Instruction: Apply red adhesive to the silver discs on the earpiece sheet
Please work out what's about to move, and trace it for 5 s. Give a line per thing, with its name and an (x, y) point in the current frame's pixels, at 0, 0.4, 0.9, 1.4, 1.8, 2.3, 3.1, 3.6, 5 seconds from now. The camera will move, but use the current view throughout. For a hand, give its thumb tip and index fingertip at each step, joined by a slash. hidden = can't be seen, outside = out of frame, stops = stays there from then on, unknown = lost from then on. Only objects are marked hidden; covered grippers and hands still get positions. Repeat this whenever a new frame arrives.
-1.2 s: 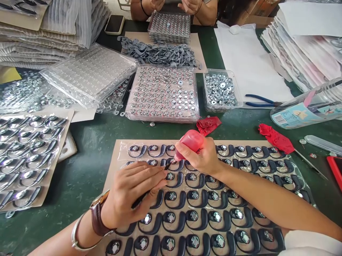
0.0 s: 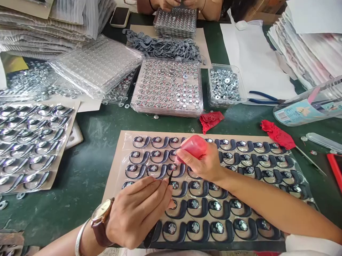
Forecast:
red adhesive squeeze bottle: (192, 148) (192, 148) (194, 147) (196, 145) (192, 146) (196, 146) (195, 148) (196, 151) (196, 166)
black tweezers: (159, 209) (159, 208) (159, 207) (159, 207) (158, 206) (156, 202) (153, 197) (143, 190) (160, 234)
left hand: (168, 202)/(174, 192) (166, 203)/(173, 192) (167, 201)/(174, 192) (167, 200)/(174, 191) (166, 201)/(173, 192) (163, 196)/(173, 190) (159, 193)/(171, 187) (158, 182)/(168, 180) (166, 227)/(173, 218)
right hand: (177, 154)/(181, 156) (176, 155)/(180, 155) (178, 155)/(181, 154) (180, 151)/(183, 155) (178, 151)/(182, 154) (182, 150)/(185, 158) (180, 152)/(184, 158) (177, 161)/(181, 160) (180, 174)/(183, 175)

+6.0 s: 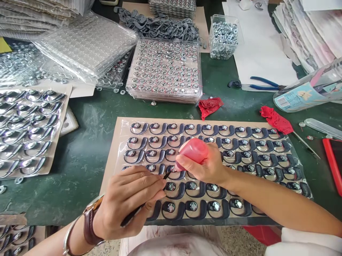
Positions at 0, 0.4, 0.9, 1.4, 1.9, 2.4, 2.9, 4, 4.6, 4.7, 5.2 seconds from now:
red adhesive squeeze bottle: (192, 152) (184, 157) (192, 172) (195, 170) (195, 169) (196, 171) (193, 179) (193, 207) (197, 200) (199, 199) (201, 203)
black tweezers: (146, 198) (139, 200) (153, 242) (153, 242) (153, 240) (147, 241) (135, 224) outside outside stops
left hand: (157, 192)/(168, 189) (156, 186)/(167, 186) (163, 234)/(168, 222) (164, 231)/(169, 220) (164, 230)/(169, 220) (159, 226)/(167, 220) (151, 209)/(163, 212) outside/(167, 249) outside/(168, 251) stops
right hand: (177, 159)/(181, 163) (165, 180)/(178, 167) (175, 183)/(178, 179) (177, 178)/(179, 178) (179, 177)/(182, 178) (180, 177)/(183, 183) (173, 193)/(179, 186) (173, 221)/(181, 221) (178, 212)/(180, 207) (180, 210)/(182, 208) (182, 212)/(184, 214)

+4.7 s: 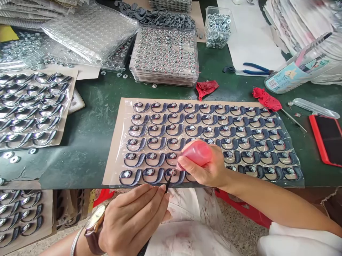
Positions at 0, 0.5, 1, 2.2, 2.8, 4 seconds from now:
red adhesive squeeze bottle: (196, 154) (197, 155) (195, 159) (230, 156) (221, 157) (222, 153)
black tweezers: (157, 216) (155, 216) (147, 214) (183, 216) (189, 211) (188, 208)
left hand: (163, 209)/(169, 200) (164, 209)/(169, 199) (159, 201)/(167, 197) (187, 213)/(192, 201) (194, 211)/(197, 202) (189, 205)/(195, 198)
right hand: (178, 161)/(181, 164) (181, 161)/(183, 168) (178, 166)/(181, 169) (215, 163)/(215, 164) (205, 165)/(208, 163) (207, 160)/(205, 160)

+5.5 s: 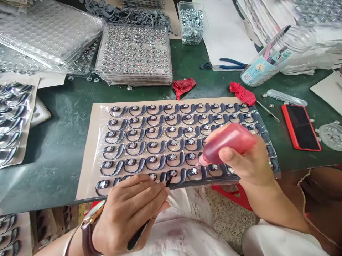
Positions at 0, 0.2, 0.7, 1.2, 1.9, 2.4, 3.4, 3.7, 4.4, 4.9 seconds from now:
red adhesive squeeze bottle: (227, 144) (212, 138) (189, 135) (188, 135) (190, 133) (188, 133) (190, 138) (210, 115) (189, 121) (191, 119)
black tweezers: (151, 213) (155, 212) (161, 189) (163, 188) (163, 187) (162, 187) (147, 176) (150, 181) (164, 169) (165, 167)
left hand: (163, 203)/(172, 198) (163, 206)/(171, 196) (167, 187)/(172, 179) (169, 188)/(172, 181) (168, 186)/(172, 180) (168, 187)/(171, 180) (157, 170)/(167, 166) (160, 174)/(169, 171) (170, 167)/(175, 159) (170, 166)/(174, 160)
right hand: (216, 153)/(213, 159) (203, 145)/(199, 145) (173, 146)/(176, 140) (172, 144)/(176, 145) (174, 140)/(177, 142) (173, 141)/(176, 142) (172, 148)/(177, 146) (199, 120)/(199, 131) (175, 130)/(178, 127) (175, 126)/(179, 128)

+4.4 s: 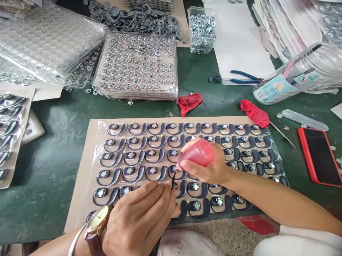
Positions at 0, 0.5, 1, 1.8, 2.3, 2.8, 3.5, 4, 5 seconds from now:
red adhesive squeeze bottle: (197, 154) (199, 152) (199, 148) (201, 156) (198, 133) (194, 133) (196, 131) (197, 132) (195, 115)
black tweezers: (165, 213) (166, 211) (164, 209) (151, 194) (160, 192) (163, 187) (160, 187) (154, 176) (157, 168)
left hand: (172, 211)/(178, 199) (172, 210)/(177, 199) (171, 210)/(178, 199) (159, 188)/(172, 185) (165, 192)/(175, 178) (167, 189)/(176, 176) (166, 183)/(175, 173) (158, 171)/(173, 166) (161, 167)/(172, 157)
right hand: (180, 164)/(183, 159) (181, 160)/(185, 160) (184, 152)/(187, 159) (184, 164)/(189, 166) (182, 140)/(184, 138) (178, 141)/(180, 139) (181, 134)/(183, 140) (182, 135)/(185, 143) (180, 119)/(183, 126)

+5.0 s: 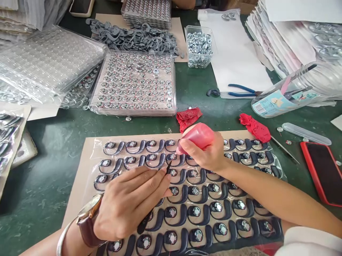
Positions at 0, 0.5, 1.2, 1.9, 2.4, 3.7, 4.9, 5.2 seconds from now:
red adhesive squeeze bottle: (196, 138) (191, 139) (193, 137) (196, 137) (200, 122) (189, 121) (196, 121) (187, 123)
black tweezers: (156, 198) (165, 196) (163, 194) (158, 193) (149, 182) (163, 175) (147, 161) (162, 175)
left hand: (160, 196)/(172, 183) (166, 203)/(175, 185) (167, 197)/(175, 181) (163, 188)/(173, 178) (157, 177)/(169, 171) (170, 176)/(175, 163) (156, 158)/(167, 153) (163, 177)/(173, 164)
right hand: (180, 143)/(183, 148) (177, 145)/(178, 149) (178, 140)/(180, 147) (181, 139)/(184, 148) (185, 127)/(188, 137) (176, 122)/(178, 130) (182, 121)/(182, 131) (175, 126)/(177, 135)

